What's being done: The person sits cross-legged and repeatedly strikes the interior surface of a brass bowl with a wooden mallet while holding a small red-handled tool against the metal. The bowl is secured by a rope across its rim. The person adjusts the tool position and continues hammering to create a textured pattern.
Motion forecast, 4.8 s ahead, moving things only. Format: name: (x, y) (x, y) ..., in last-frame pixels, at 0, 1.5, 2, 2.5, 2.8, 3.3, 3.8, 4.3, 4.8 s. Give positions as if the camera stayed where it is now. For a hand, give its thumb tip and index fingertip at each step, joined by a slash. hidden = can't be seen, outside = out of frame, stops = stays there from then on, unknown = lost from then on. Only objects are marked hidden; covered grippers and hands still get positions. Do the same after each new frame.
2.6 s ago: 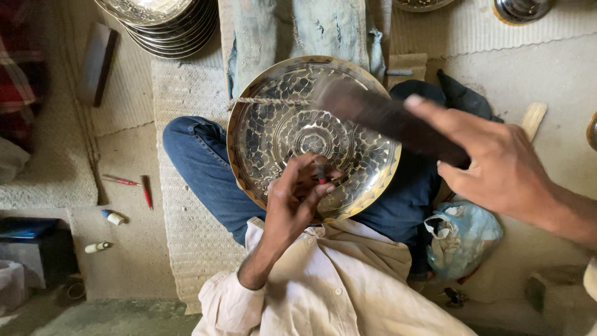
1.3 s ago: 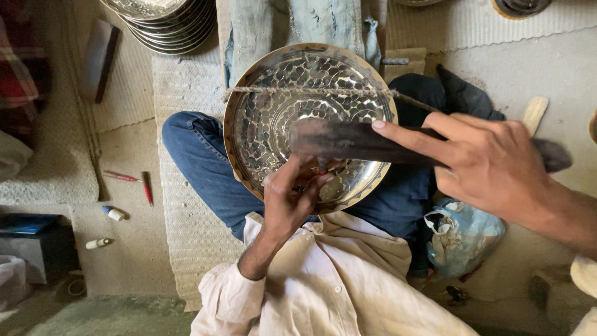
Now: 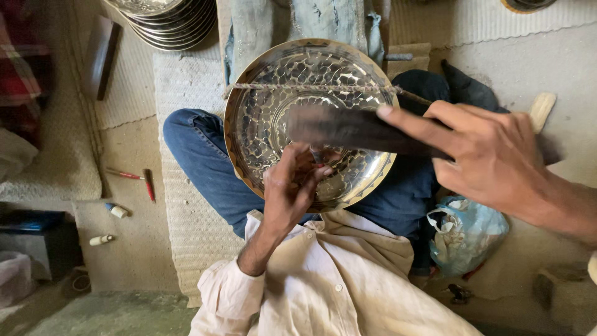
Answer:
dark wooden mallet stick: (415, 135) (416, 114) (420, 140) (413, 148) (496, 184) (476, 209) (450, 217) (424, 212) (464, 216)
small red-handled chisel: (317, 163) (320, 162) (319, 166) (321, 162) (342, 156) (366, 182) (368, 188) stops
left hand: (323, 167)/(314, 149) (325, 168)/(323, 143) (328, 169)/(322, 150) (321, 170)/(325, 141) (340, 170)/(349, 134) (354, 187)/(389, 178) (352, 192)/(388, 184) (351, 192)/(388, 181) (351, 196)/(387, 188)
right hand: (440, 144)/(390, 113) (440, 147)/(412, 96) (432, 145)/(409, 99) (443, 158)/(410, 117) (417, 180)/(451, 163) (433, 217)/(472, 212) (423, 219)/(453, 204) (422, 221)/(445, 208) (427, 222)/(452, 208)

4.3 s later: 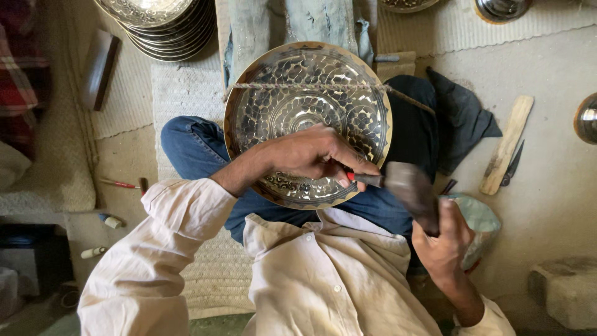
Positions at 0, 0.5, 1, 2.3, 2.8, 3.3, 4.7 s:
dark wooden mallet stick: (420, 205) (459, 207) (420, 201) (439, 177) (486, 170) (432, 166) (418, 162)
small red-handled chisel: (362, 178) (363, 183) (361, 182) (326, 150) (333, 161) stops
left hand: (348, 184)/(383, 172) (348, 189)/(383, 179) (350, 189)/(384, 181) (323, 162)/(333, 133) (316, 164)/(345, 142) (315, 164)/(344, 146) (326, 168)/(351, 147)
right hand: (418, 215)/(440, 199) (423, 216)/(447, 199) (425, 219)/(441, 201) (425, 196)/(466, 172) (449, 179)/(511, 160) (429, 187)/(439, 147) (439, 180)/(431, 143)

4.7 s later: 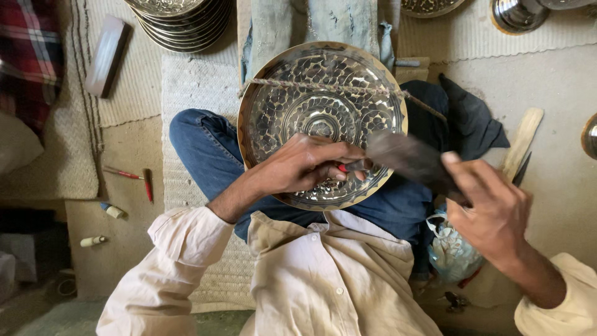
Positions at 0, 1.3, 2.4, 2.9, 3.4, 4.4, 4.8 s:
dark wooden mallet stick: (434, 173) (430, 172) (442, 167) (423, 145) (433, 160) (422, 145) (428, 144)
small red-handled chisel: (351, 167) (341, 157) (323, 175) (327, 164) (326, 173) (330, 166) (330, 166)
left hand: (341, 172)/(369, 154) (339, 164)/(359, 151) (328, 175)/(327, 162) (330, 172)/(330, 151) (326, 174)/(332, 157) (330, 174)/(335, 151) (330, 174)/(334, 150)
right hand: (453, 192)/(450, 154) (446, 195)/(446, 150) (454, 167)/(426, 137) (448, 168)/(417, 127) (440, 162)/(414, 126) (443, 163)/(424, 115) (451, 162)/(435, 122)

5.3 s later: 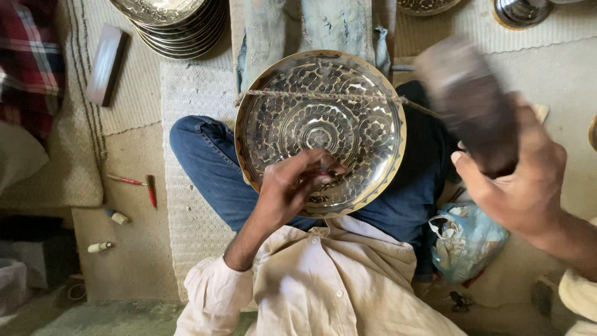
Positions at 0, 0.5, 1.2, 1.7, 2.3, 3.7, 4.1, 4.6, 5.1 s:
dark wooden mallet stick: (478, 117) (426, 165) (435, 166) (468, 170) (428, 156) (403, 138) (402, 140) (403, 126) (432, 78)
small red-handled chisel: (326, 170) (327, 169) (316, 184) (345, 171) (314, 169) (319, 165) stops
left hand: (328, 177)/(330, 158) (326, 176)/(328, 159) (308, 192)/(322, 175) (346, 191)/(354, 155) (324, 180)/(308, 147) (328, 177)/(316, 145) (327, 177)/(315, 147) (326, 178)/(315, 147) (324, 180)/(315, 152)
right hand: (461, 154)/(502, 99) (457, 175)/(408, 141) (443, 189)/(454, 139) (416, 202)/(443, 183) (425, 189)/(436, 134) (441, 163)/(396, 116) (447, 164)/(397, 118) (441, 160)/(393, 108) (428, 147)/(401, 79)

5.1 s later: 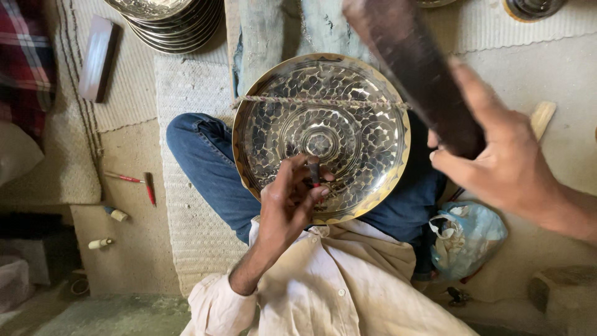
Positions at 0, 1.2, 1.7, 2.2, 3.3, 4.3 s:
dark wooden mallet stick: (431, 89) (426, 198) (515, 172) (450, 155) (418, 181) (444, 156)
small red-handled chisel: (315, 176) (353, 195) (351, 186) (351, 186) (351, 187) (327, 177)
left hand: (320, 188)/(311, 159) (343, 206)/(372, 178) (349, 204)/(362, 168) (350, 203)/(363, 168) (350, 201)/(367, 166) (334, 192)/(328, 161)
right hand: (425, 158)/(399, 91) (436, 224)/(444, 185) (446, 211)/(482, 179) (436, 212)/(456, 149) (441, 208)/(448, 157) (432, 188)/(463, 141)

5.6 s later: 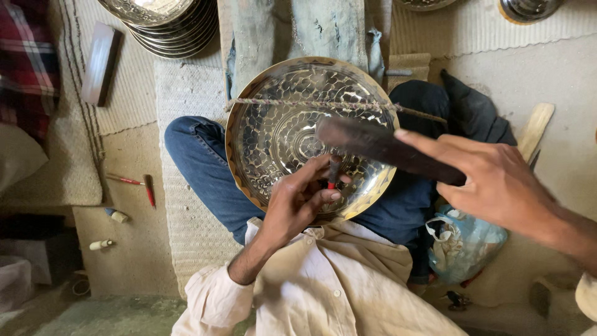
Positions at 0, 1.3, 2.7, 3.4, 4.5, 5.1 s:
dark wooden mallet stick: (410, 156) (427, 156) (415, 120) (416, 134) (414, 127) (398, 121)
small red-handled chisel: (333, 178) (329, 175) (330, 176) (322, 178) (320, 173) (322, 170)
left hand: (335, 194)/(335, 155) (335, 186)/(330, 157) (332, 189)/(327, 158) (330, 187)/(319, 160) (332, 182)/(316, 157) (331, 181)/(319, 154)
right hand: (439, 183)/(406, 131) (442, 170)/(404, 124) (440, 177)/(406, 115) (449, 154)/(406, 110) (452, 153)/(403, 110) (434, 154)/(385, 98)

